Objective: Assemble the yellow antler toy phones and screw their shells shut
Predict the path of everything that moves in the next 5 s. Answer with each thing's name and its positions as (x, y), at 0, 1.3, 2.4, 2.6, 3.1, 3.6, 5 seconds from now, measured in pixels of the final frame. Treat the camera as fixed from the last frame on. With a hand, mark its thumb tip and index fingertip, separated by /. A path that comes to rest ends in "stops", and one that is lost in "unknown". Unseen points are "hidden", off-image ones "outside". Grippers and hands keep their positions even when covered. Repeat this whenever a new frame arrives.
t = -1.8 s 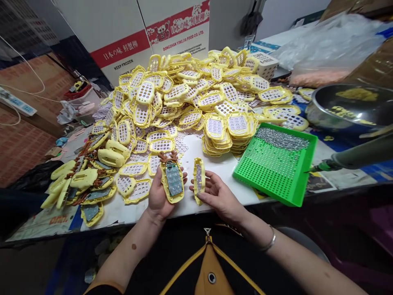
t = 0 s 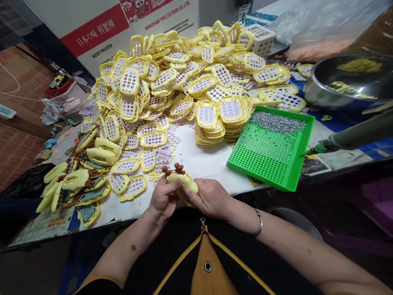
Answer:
yellow toy phone back shell with antlers: (182, 185) (198, 182) (198, 174) (199, 172) (192, 177) (184, 175) (209, 170)
yellow toy phone front shell with keypad: (187, 181) (198, 178) (198, 171) (199, 169) (191, 174) (183, 171) hidden
electric screwdriver: (356, 136) (356, 136) (356, 136) (356, 136) (356, 136) (356, 136) outside
left hand: (183, 179)/(180, 170) (195, 190)/(203, 176) (192, 180)/(198, 172) (193, 180)/(199, 174) (182, 182)/(184, 173) (185, 182)/(184, 170) (209, 165)/(215, 162)
right hand: (184, 190)/(192, 193) (198, 188)/(199, 173) (199, 176)/(199, 171) (198, 174)/(199, 172) (203, 176)/(204, 172) (193, 177)/(195, 161) outside/(366, 135)

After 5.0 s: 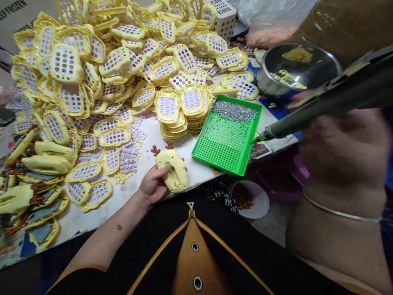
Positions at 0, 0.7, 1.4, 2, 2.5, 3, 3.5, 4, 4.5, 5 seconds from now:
yellow toy phone back shell with antlers: (172, 170) (189, 175) (190, 184) (188, 187) (187, 187) (188, 186) (189, 183) (187, 186) (186, 189) (177, 187)
electric screwdriver: (332, 100) (347, 130) (295, 163) (261, 167) (290, 154) (314, 143) (336, 133) (296, 162) (246, 169) (237, 163)
left hand: (171, 166)/(178, 160) (195, 171)/(197, 165) (198, 180)/(196, 172) (196, 183)/(196, 172) (195, 183)/(196, 171) (195, 178)/(193, 171) (195, 176)/(194, 169) (195, 185)/(192, 175) (195, 189)/(193, 177) (183, 180)/(173, 160)
right hand: (307, 128)/(282, 135) (272, 137)/(284, 122) (266, 173)/(275, 149) (207, 181)/(211, 164) unknown

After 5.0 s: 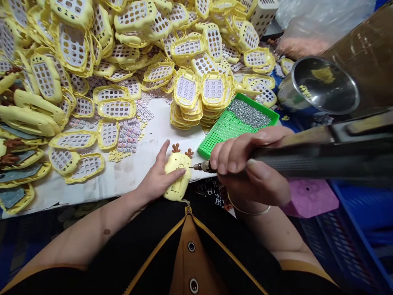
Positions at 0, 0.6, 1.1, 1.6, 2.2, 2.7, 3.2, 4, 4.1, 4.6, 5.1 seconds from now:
yellow toy phone back shell with antlers: (177, 175) (183, 179) (182, 175) (179, 177) (181, 182) (178, 183) (179, 183) (217, 152) stops
electric screwdriver: (304, 156) (312, 166) (307, 179) hidden (296, 177) hidden hidden outside outside outside hidden
left hand: (187, 169)/(177, 147) (190, 172)/(191, 174) (194, 180)/(188, 180) (191, 180)/(188, 168) (190, 180)/(190, 167) (190, 179)/(190, 174) (190, 183)/(191, 172) (227, 152)/(222, 141) (227, 152)/(220, 141) (229, 148)/(222, 139) (231, 148)/(224, 140)
right hand: (249, 166)/(263, 146) (267, 177)/(275, 158) (261, 195)/(279, 173) (234, 189)/(250, 160) (214, 179)/(230, 158) unknown

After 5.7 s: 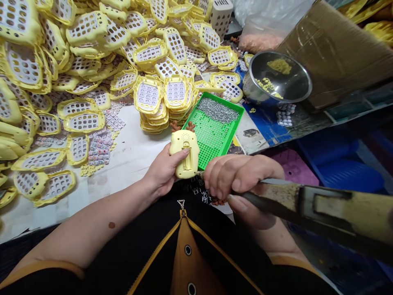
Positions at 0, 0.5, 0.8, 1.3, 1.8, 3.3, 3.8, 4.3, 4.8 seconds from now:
yellow toy phone back shell with antlers: (185, 153) (184, 152) (184, 152) (185, 151) (185, 153) (132, 216) (96, 213) outside hidden
yellow toy phone front shell with keypad: hidden hidden hidden hidden hidden (132, 209) (94, 207) outside hidden
electric screwdriver: (313, 209) (319, 145) (312, 136) (303, 154) hidden hidden hidden hidden hidden
left hand: (194, 149)/(190, 141) (193, 148)/(190, 139) (193, 148)/(189, 138) (190, 143)/(189, 138) (191, 146)/(189, 140) (127, 239)/(137, 193) (59, 264)/(88, 211) outside/(12, 274) outside
right hand: (224, 198)/(243, 200) (250, 147)/(267, 132) (239, 138)/(250, 125) (261, 155)/(272, 147) (216, 207)/(224, 197) unknown

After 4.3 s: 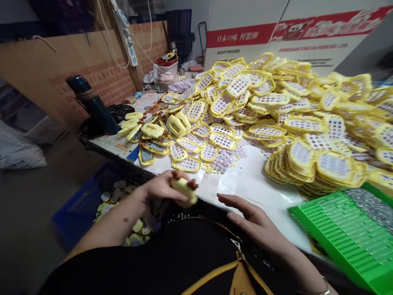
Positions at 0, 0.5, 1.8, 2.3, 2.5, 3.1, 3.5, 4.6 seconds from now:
yellow toy phone back shell with antlers: hidden hidden (245, 168) (244, 183) (244, 175) (241, 160) (243, 168) (242, 168)
yellow toy phone front shell with keypad: (302, 155) (302, 155) (302, 155) (302, 155) (302, 155) (259, 163) (255, 180) (250, 179)
left hand: (187, 202)/(189, 187) (173, 147)/(177, 140) unknown
right hand: (228, 213)/(219, 197) (221, 207)/(214, 205) (253, 171)/(237, 168) (258, 187)/(256, 179) (304, 163)/(301, 161) (267, 184)/(262, 179) (285, 196)/(267, 181) (264, 187)/(253, 171)

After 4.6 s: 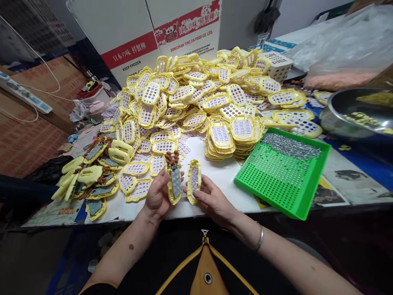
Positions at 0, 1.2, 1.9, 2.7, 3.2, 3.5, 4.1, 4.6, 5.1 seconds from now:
yellow toy phone back shell with antlers: (174, 182) (189, 185) (192, 183) (202, 188) (204, 191) (206, 188) (203, 195) (206, 190) (204, 187)
yellow toy phone front shell with keypad: (194, 181) (193, 181) (193, 177) (202, 184) (204, 186) (206, 184) (203, 190) (206, 185) (203, 183)
left hand: (170, 172)/(175, 163) (188, 182)/(186, 170) (194, 183)/(195, 177) (199, 190)/(203, 184) (199, 193)/(205, 186) (199, 195)/(208, 181) (206, 195)/(209, 190) (202, 191)/(208, 185) (196, 191)/(201, 185)
right hand: (193, 192)/(191, 175) (189, 197)/(191, 194) (201, 188)/(198, 187) (201, 187)/(207, 185) (203, 191)/(206, 189) (202, 190)/(205, 187) (211, 193)/(208, 192) (206, 188)/(209, 186) (203, 190)/(203, 183)

